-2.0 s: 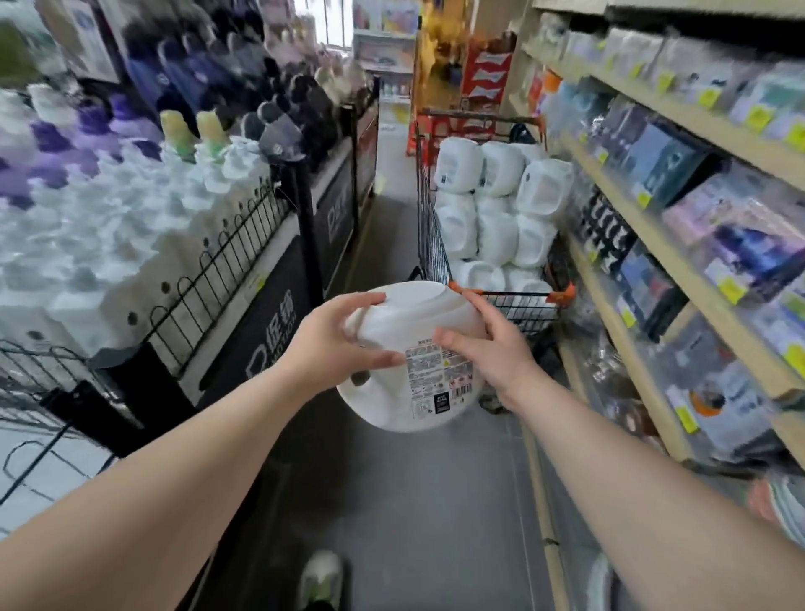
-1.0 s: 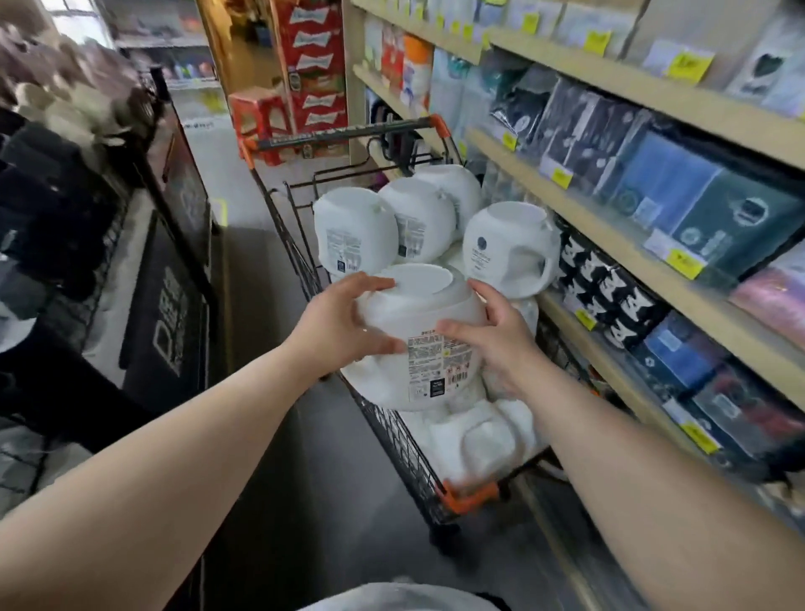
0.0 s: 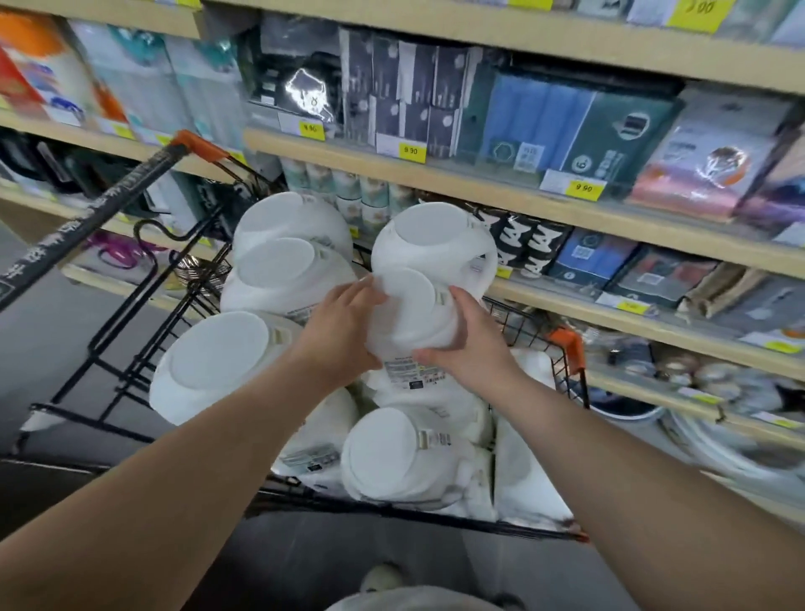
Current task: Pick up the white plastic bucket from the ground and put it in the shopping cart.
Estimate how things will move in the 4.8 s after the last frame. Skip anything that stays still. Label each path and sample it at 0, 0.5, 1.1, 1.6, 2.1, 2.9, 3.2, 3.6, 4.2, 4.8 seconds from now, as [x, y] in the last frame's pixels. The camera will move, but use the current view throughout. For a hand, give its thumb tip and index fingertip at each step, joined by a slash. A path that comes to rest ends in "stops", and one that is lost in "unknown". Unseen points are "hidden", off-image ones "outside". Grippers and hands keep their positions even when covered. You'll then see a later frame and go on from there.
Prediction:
white plastic jug-shaped bucket: [411, 328] [383, 313] stops
left hand: [381, 367]/[378, 295] [599, 357]/[591, 321] outside outside outside outside outside outside outside outside
right hand: [408, 351]/[446, 286] [649, 346]/[658, 318] outside outside outside outside outside outside outside outside

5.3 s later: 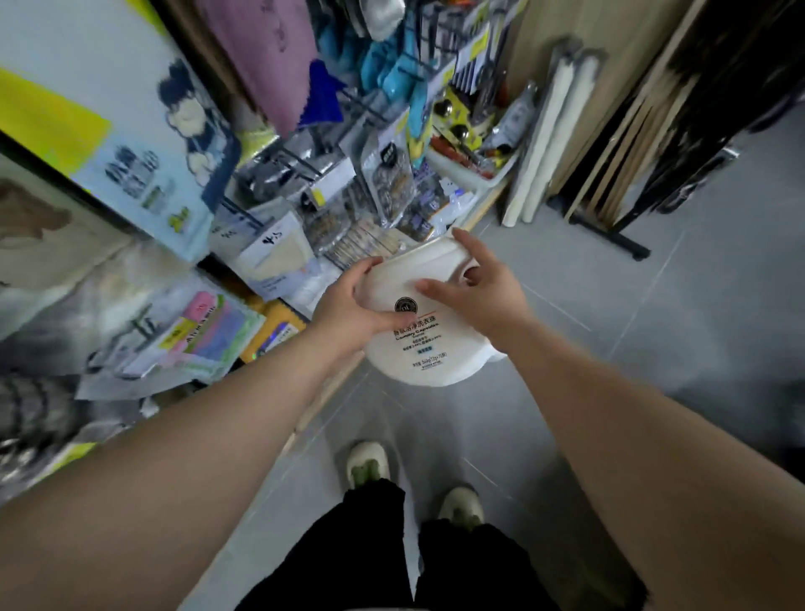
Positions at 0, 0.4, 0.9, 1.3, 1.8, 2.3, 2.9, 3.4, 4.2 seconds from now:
white plastic jug-shaped bucket: [425, 315] [375, 316] outside hidden hidden hidden hidden hidden hidden
left hand: [419, 316]/[383, 254] [372, 332]/[290, 240] outside unknown
right hand: [417, 278]/[452, 227] [352, 284]/[381, 178] outside unknown

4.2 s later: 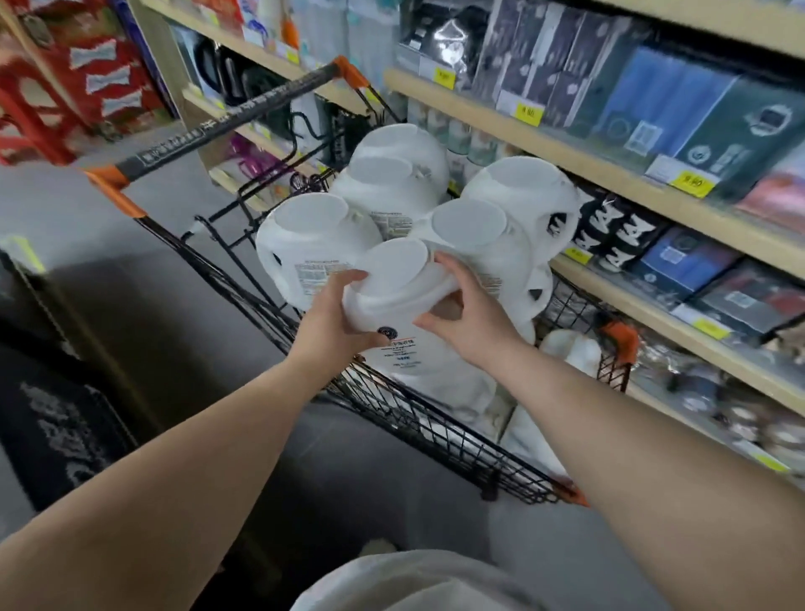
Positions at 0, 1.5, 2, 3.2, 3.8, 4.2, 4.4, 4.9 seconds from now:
left hand: [390, 340]/[366, 277] outside outside unknown
right hand: [415, 316]/[433, 252] outside unknown

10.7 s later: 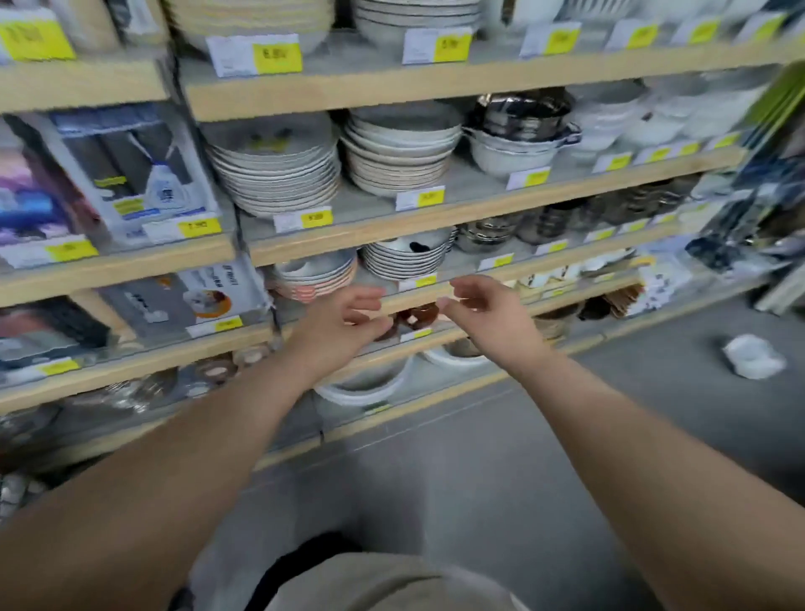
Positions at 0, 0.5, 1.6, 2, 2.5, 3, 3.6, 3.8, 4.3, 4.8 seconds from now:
white plastic jug-shaped bucket: [753, 357] [753, 357] [753, 357] [753, 357] [753, 357] [761, 361] outside outside outside outside
left hand: [391, 320]/[391, 293] [670, 266]/[681, 246] outside outside [796, 311]/[801, 305] [755, 355]/[757, 341] outside outside outside outside
right hand: [437, 299]/[447, 285] [721, 273]/[732, 273] outside outside outside [754, 360]/[788, 371] outside outside outside outside

